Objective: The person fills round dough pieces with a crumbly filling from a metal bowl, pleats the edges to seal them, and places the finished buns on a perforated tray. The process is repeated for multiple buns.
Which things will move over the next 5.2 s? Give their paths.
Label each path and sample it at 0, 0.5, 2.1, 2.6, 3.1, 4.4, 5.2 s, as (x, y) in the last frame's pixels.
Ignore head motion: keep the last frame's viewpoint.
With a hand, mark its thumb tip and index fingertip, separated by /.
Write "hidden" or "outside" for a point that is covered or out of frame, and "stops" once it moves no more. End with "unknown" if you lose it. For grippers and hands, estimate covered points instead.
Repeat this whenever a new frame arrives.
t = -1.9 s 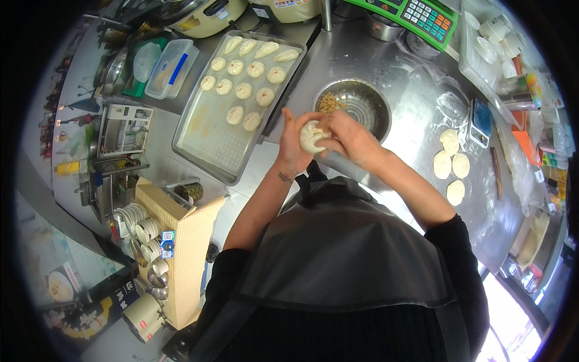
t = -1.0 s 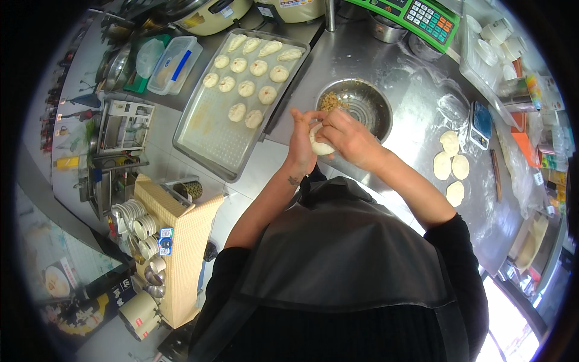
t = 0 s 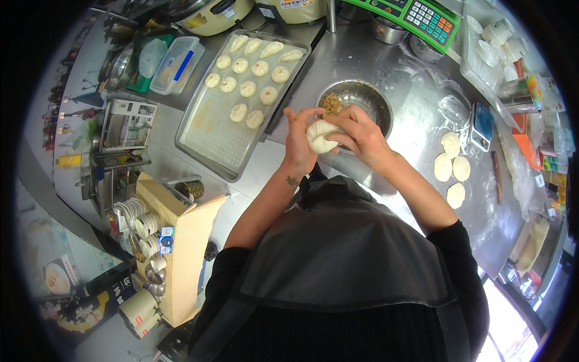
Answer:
pleated dough bun: (321, 137) (319, 134) (323, 128) (291, 130) (288, 137) (256, 157) (289, 139)
metal spoon: hidden hidden (344, 112) (354, 120) (359, 128) stops
left hand: (283, 109)/(324, 110) (286, 106)/(324, 108) (286, 106)/(325, 103) (248, 114)/(289, 107) (249, 122)/(288, 118) (220, 152)/(250, 139) (254, 124)/(291, 120)
right hand: (334, 139)/(332, 128) (325, 140)/(323, 128) (345, 114)/(340, 127) (356, 119)/(357, 117) (331, 130)/(328, 126) (300, 133)/(304, 128) (295, 130)/(293, 132)

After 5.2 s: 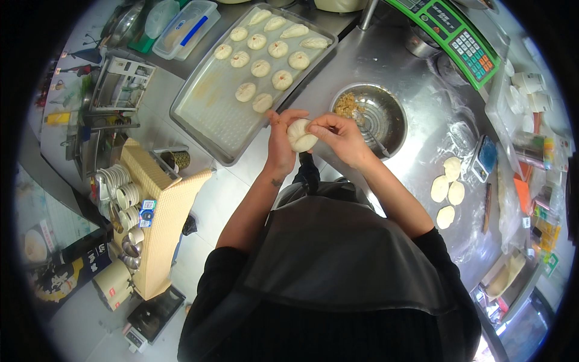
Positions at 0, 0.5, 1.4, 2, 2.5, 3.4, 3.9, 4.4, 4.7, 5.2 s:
pleated dough bun: (301, 135) (335, 154) (246, 114) (234, 86) (237, 84) (228, 82) stops
round dough wrapper: (440, 188) (440, 188) (440, 188) (440, 188) (440, 188) (440, 188) (440, 188) (440, 186) (401, 160) (339, 140)
left hand: (266, 112)/(305, 114) (298, 124)/(337, 129) (220, 98)/(253, 95) (212, 79)/(240, 80) (222, 77)/(241, 85) (259, 101)/(261, 95) (379, 150)/(382, 141) (374, 160)/(373, 155) (368, 134)/(385, 145) (329, 134)/(336, 129)
right hand: (311, 129)/(308, 130) (347, 161)/(348, 155) (255, 130)/(250, 99) (242, 88)/(236, 72) (246, 85)/(239, 72) (390, 150)/(391, 140) (434, 197)/(438, 197) (436, 176)/(436, 180) (395, 153)/(392, 153) (367, 139)/(376, 139)

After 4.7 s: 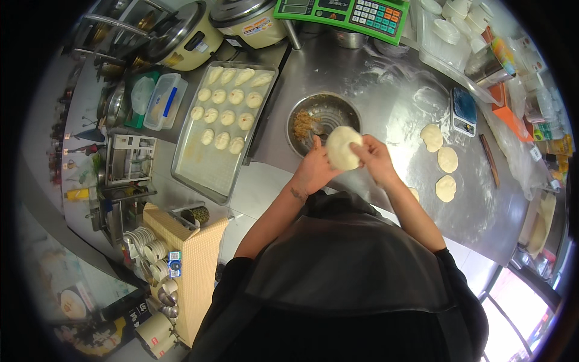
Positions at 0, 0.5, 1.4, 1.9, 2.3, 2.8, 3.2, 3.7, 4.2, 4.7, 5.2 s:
round dough wrapper: (344, 148) (292, 153) (292, 136) (280, 137) (272, 140) (269, 139) (268, 140) (274, 138) (275, 139) (278, 140) (272, 136)
metal spoon: (320, 134) (329, 135) (328, 141) (336, 105) (333, 109) (340, 103) (313, 127) (340, 102) (335, 122) (319, 145) (319, 137)
left hand: (317, 138)/(341, 141) (293, 152)/(299, 146) (288, 132)/(300, 127) (272, 133)/(286, 127) (264, 136)/(277, 130) (262, 135)/(274, 129) (262, 136)/(275, 130) (267, 133)/(282, 128) (267, 134)/(283, 130) (270, 136)/(285, 131) (265, 131)/(278, 127)
right hand: (354, 145)/(355, 147) (333, 144)/(343, 140) (353, 159)/(342, 141) (344, 122)/(341, 109) (342, 128)/(336, 115) (346, 100)/(349, 101) (325, 130)/(325, 130) (351, 117)/(348, 112) (352, 136)/(345, 130) (329, 151)/(326, 146) (335, 145)/(330, 142)

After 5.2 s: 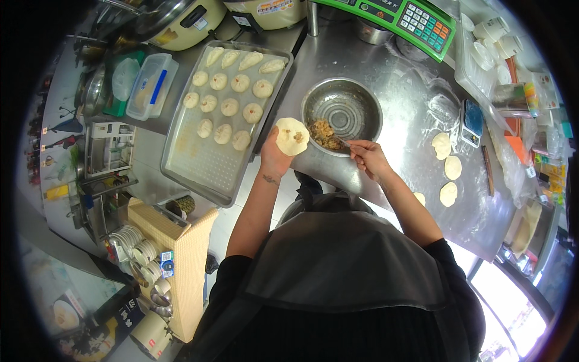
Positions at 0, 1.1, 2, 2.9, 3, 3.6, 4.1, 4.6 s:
round dough wrapper: (291, 137) (292, 145) (304, 146) (295, 137) (295, 136) (296, 133) (292, 142) (293, 133)
metal spoon: (337, 138) (354, 141) (324, 144) (342, 126) (332, 131) (314, 137) (306, 142) (323, 133)
left hand: (276, 127)/(290, 122) (276, 134)/(292, 131) (290, 132)/(305, 132) (282, 121)/(300, 123) (283, 119)/(300, 122) (282, 116)/(301, 120) (276, 130)/(296, 128) (278, 119)/(298, 120)
right hand: (353, 147)/(347, 143) (369, 151)/(365, 145) (340, 163)/(336, 151) (348, 141)/(348, 132) (343, 146)/(342, 138) (330, 158)/(327, 146) (335, 173)/(325, 156) (341, 147)/(334, 137)

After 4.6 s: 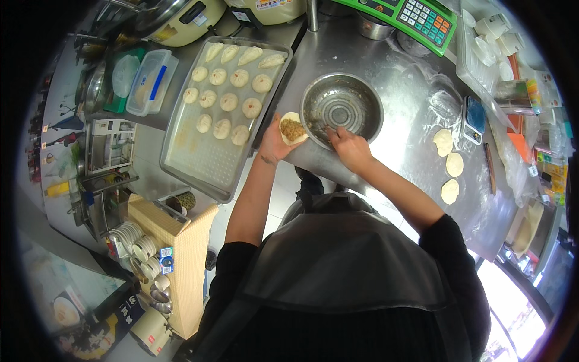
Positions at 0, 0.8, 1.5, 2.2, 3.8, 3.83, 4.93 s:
round dough wrapper: (292, 129) (294, 135) (300, 143) (303, 144) (298, 137) stops
metal spoon: (323, 128) (342, 117) (364, 96) (345, 118) (327, 137) (325, 136) (346, 107)
left hand: (277, 114)/(298, 115) (278, 121)/(299, 121) (281, 129)/(303, 130) (285, 129)/(306, 130) (280, 121)/(302, 123) stops
right hand: (341, 142)/(334, 132) (350, 126)/(341, 118) (374, 120)/(369, 110) (356, 136)/(354, 129) (341, 148)/(339, 142) (339, 148)/(337, 142) (354, 126)/(352, 114)

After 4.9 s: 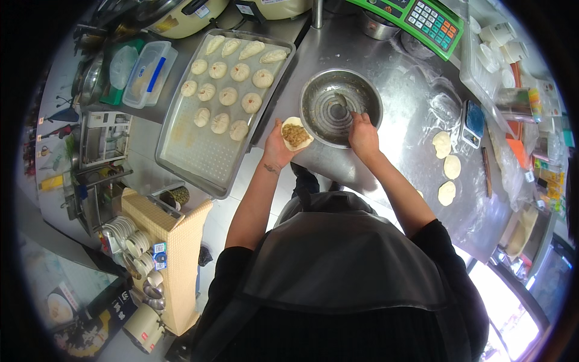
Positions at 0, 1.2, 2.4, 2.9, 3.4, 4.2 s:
round dough wrapper: (296, 134) (304, 142) (311, 151) (300, 150) (287, 130) (274, 158)
metal spoon: (346, 106) (330, 137) (342, 140) (326, 140) (329, 135) (350, 121)
left hand: (277, 119)/(300, 120) (283, 126)/(307, 127) (289, 137)/(312, 135) (276, 142)/(299, 136) (259, 127)/(282, 114) (247, 151)/(272, 142)
right hand: (355, 125)/(353, 112) (351, 151)/(345, 145) (363, 148)/(357, 143) (354, 156)/(347, 146) (361, 164)/(353, 150) (366, 131)/(364, 127)

